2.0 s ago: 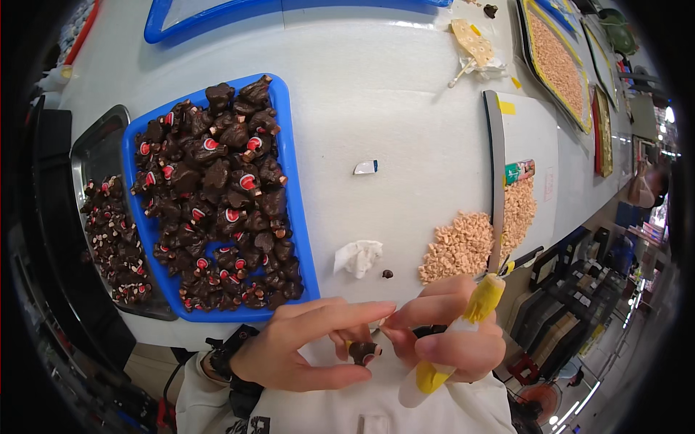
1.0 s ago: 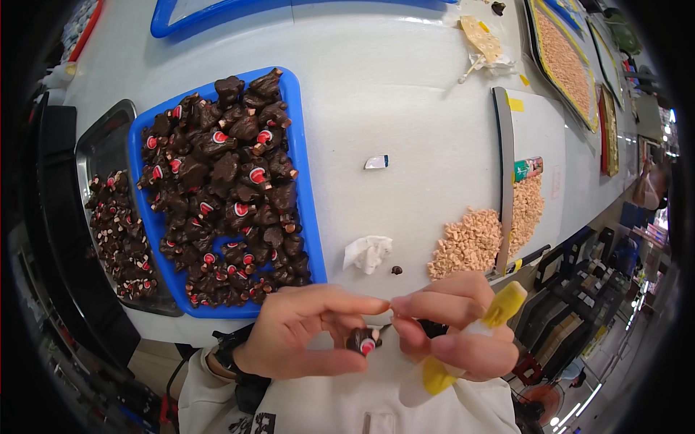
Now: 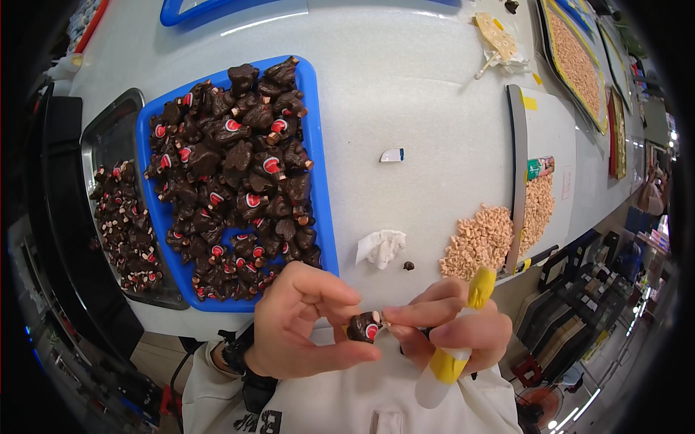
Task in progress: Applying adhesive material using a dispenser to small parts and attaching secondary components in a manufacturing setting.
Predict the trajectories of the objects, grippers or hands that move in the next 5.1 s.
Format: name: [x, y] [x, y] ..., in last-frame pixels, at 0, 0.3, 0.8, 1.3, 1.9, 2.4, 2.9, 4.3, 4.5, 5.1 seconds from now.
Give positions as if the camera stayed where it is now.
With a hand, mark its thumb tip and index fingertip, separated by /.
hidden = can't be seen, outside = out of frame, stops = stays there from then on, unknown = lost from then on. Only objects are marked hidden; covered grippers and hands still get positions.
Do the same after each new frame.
glue bottle with yellow tape: [458, 342] [458, 347] [460, 352] [455, 350] [489, 366] [487, 365] [477, 371] [455, 330] [457, 327] [455, 323]
brown figurine with red label: [365, 328] [367, 329] [361, 330] [349, 328] [318, 312] [312, 317] [303, 338] [327, 336] [328, 334] [328, 330]
tiny beige part: [384, 322] [385, 323] [382, 324] [368, 322] [330, 309] [313, 315] [301, 340] [335, 344] [335, 341] [335, 337]
left hand: [375, 359]/[346, 292] [374, 358]/[345, 297] [370, 356]/[333, 300] [362, 352]/[302, 293] [271, 288]/[314, 241] [257, 286]/[311, 253] [246, 306]/[308, 268] [271, 320]/[340, 262] [271, 315]/[341, 261] [264, 314]/[334, 262]
right hand: [392, 340]/[415, 338] [394, 345]/[412, 341] [401, 350]/[416, 345] [385, 344]/[413, 347] [444, 345]/[495, 349] [436, 331]/[484, 348] [432, 345]/[478, 349] [529, 342]/[429, 339] [539, 331]/[429, 330] [531, 333]/[417, 327]

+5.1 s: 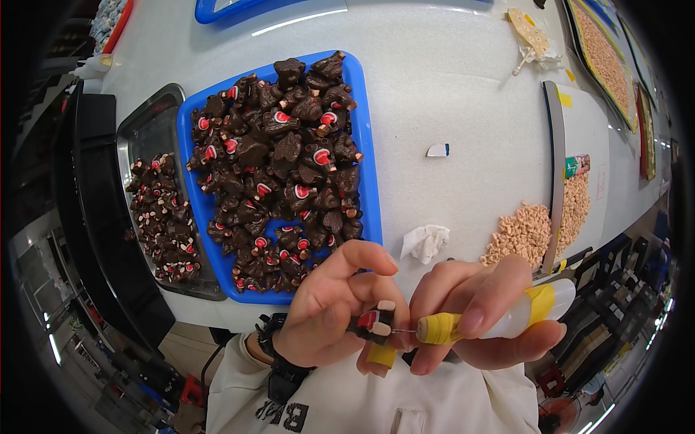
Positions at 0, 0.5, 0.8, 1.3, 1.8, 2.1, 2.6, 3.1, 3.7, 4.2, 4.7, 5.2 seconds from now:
glue bottle with yellow tape: [500, 316] [500, 318] [500, 319] [498, 319] [498, 317] [561, 318] [438, 251] [495, 357] [522, 327] [500, 328] [496, 334] [475, 340]
brown figurine with red label: [375, 322] [374, 325] [369, 344] [369, 344] [370, 343] [342, 340] [371, 348] [392, 344] [398, 356] [395, 348] [395, 341] [404, 340]
crumpled white tissue: [425, 242] [425, 242] [425, 242] [425, 242] [425, 242] [425, 242] [409, 242] [415, 341] [446, 331] [428, 329] [423, 328] [416, 329]
tiny beige part: [381, 329] [381, 333] [372, 356] [373, 357] [376, 354] [347, 352] [379, 358] hidden hidden hidden hidden hidden
left hand: [311, 305]/[382, 254] [307, 308]/[383, 258] [301, 329]/[373, 287] [301, 336]/[363, 300] [295, 334]/[362, 298] [278, 324]/[349, 284] [324, 334]/[374, 294] [365, 330]/[394, 284] [386, 384]/[390, 291] [384, 383]/[384, 292] [397, 376]/[385, 292] [413, 364]/[417, 289]
right hand: [568, 328]/[465, 319] [572, 328]/[464, 319] [572, 336]/[476, 322] [572, 334]/[468, 321] [575, 330]/[469, 318] [540, 314]/[551, 281] [435, 265]/[428, 238] [435, 345]/[449, 351] [445, 343]/[475, 334] [431, 335]/[469, 320] [427, 336]/[465, 326] [431, 348]/[436, 340]

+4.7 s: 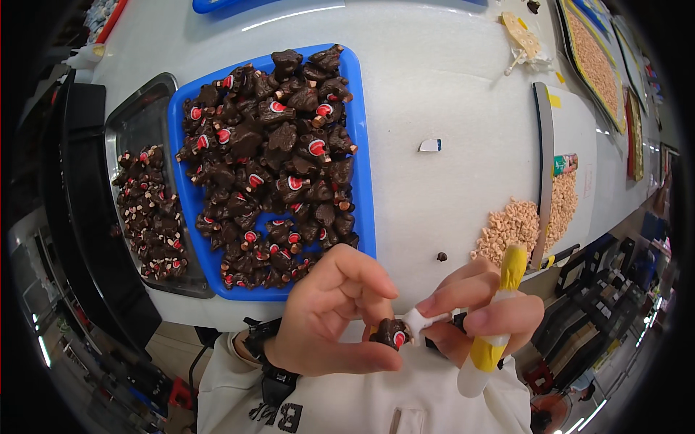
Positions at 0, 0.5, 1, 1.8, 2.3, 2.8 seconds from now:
glue bottle with yellow tape: [494, 323] [471, 332] [509, 314] [542, 372] [527, 338] [464, 394]
brown figurine with red label: [392, 334] [400, 333] [416, 322] hidden hidden hidden
brown figurine with red label: hidden hidden hidden hidden [336, 275] [400, 345]
crumpled white tissue: [419, 320] [411, 322] [449, 309] [431, 200] stops
left hand: [395, 370]/[381, 284] [409, 358]/[412, 282] [425, 346]/[426, 285] [335, 294]/[340, 266] [324, 284]/[332, 263] [392, 348]/[401, 322]
right hand: [424, 329]/[464, 316] [427, 342]/[433, 333] [455, 311]/[499, 300] [478, 369]/[537, 369] [451, 342]/[506, 337] [400, 367]/[420, 396]

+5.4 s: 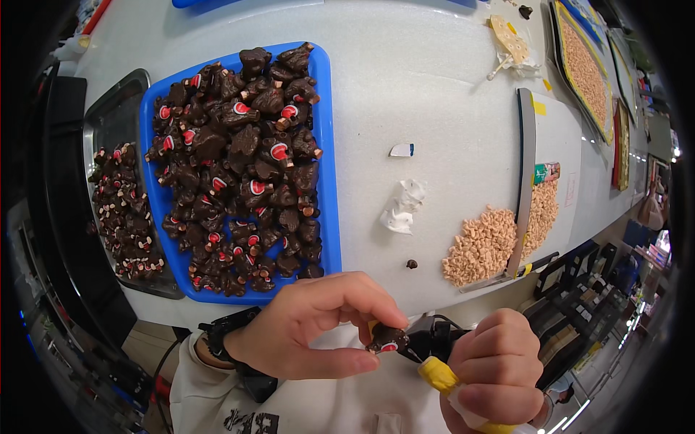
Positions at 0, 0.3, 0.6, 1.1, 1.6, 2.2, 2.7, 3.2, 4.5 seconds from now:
glue bottle with yellow tape: [472, 404] [473, 401] [473, 406] [462, 403] [612, 401] hidden hidden hidden [466, 304]
brown figurine with red label: [388, 340] [390, 343] [386, 337] [386, 339] [388, 331] [385, 329] [384, 331] [372, 334] [370, 331]
left hand: [369, 366]/[396, 320] [370, 367]/[395, 321] [372, 370]/[394, 320] [370, 369]/[387, 312] [371, 361]/[376, 301] [368, 356]/[380, 300] [365, 362]/[384, 302] [356, 367]/[373, 304] [357, 362]/[376, 287]

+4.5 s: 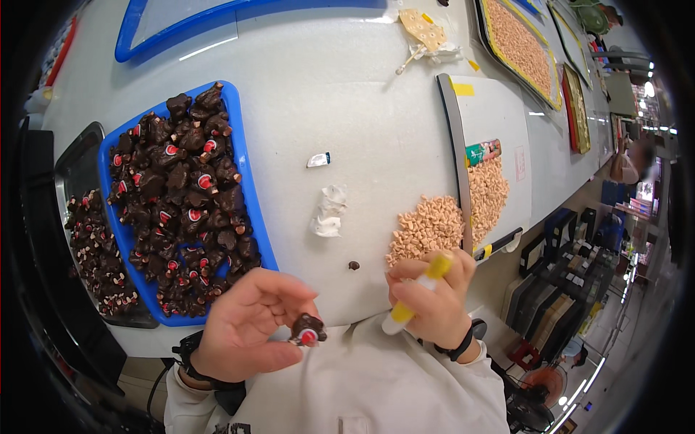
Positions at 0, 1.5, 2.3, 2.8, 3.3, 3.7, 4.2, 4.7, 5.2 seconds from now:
glue bottle with yellow tape: [416, 295] [428, 344] [537, 271] [525, 217] [461, 342] [431, 354] [418, 353] stops
brown figurine with red label: [307, 330] [318, 331] [295, 321] [310, 321] [333, 352] [305, 348] [305, 350] [308, 359] [309, 356]
tiny beige part: hidden hidden hidden hidden [379, 348] [338, 355] [326, 354] [327, 363] [330, 358]
left hand: [300, 360]/[307, 289] [316, 357]/[321, 286] [304, 343]/[302, 301] [321, 345]/[318, 298] [333, 367]/[348, 308] [317, 354]/[294, 352] [311, 360]/[296, 357] [314, 365]/[309, 366] [315, 362]/[314, 362]
right hand: [399, 288]/[394, 286] [343, 321]/[361, 342] [513, 237]/[542, 247] [509, 210]/[523, 204] [389, 356]/[403, 356] [336, 352]/[412, 362] [328, 349]/[380, 362] [345, 373]/[366, 371] [346, 369]/[370, 366]

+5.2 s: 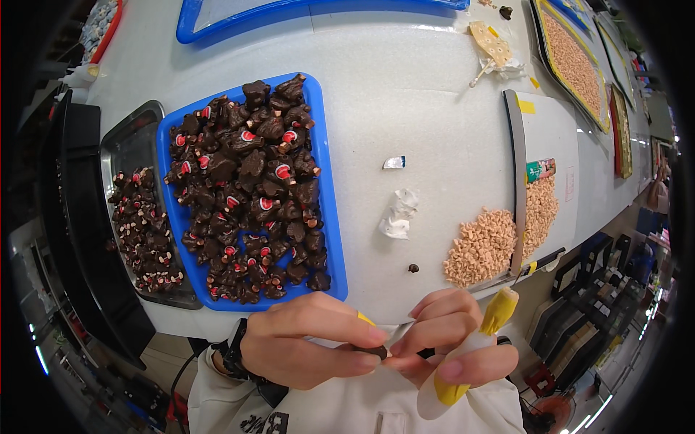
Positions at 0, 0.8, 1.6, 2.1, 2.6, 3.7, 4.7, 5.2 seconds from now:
glue bottle with yellow tape: [468, 356] [521, 377] hidden hidden hidden [601, 365] [451, 362] [503, 377]
brown figurine with red label: [369, 352] [377, 360] [205, 335] hidden hidden hidden hidden hidden
brown figurine with red label: hidden hidden hidden hidden hidden [246, 325] [374, 312] [379, 307]
left hand: [372, 358]/[376, 358] [371, 367]/[370, 354] [213, 349]/[187, 323] [170, 276]/[154, 259] [284, 261]/[291, 221] [244, 315]/[241, 289] [367, 332]/[370, 290] [372, 336]/[387, 277]
right hand: [399, 367]/[428, 365] [411, 386]/[479, 386] unknown

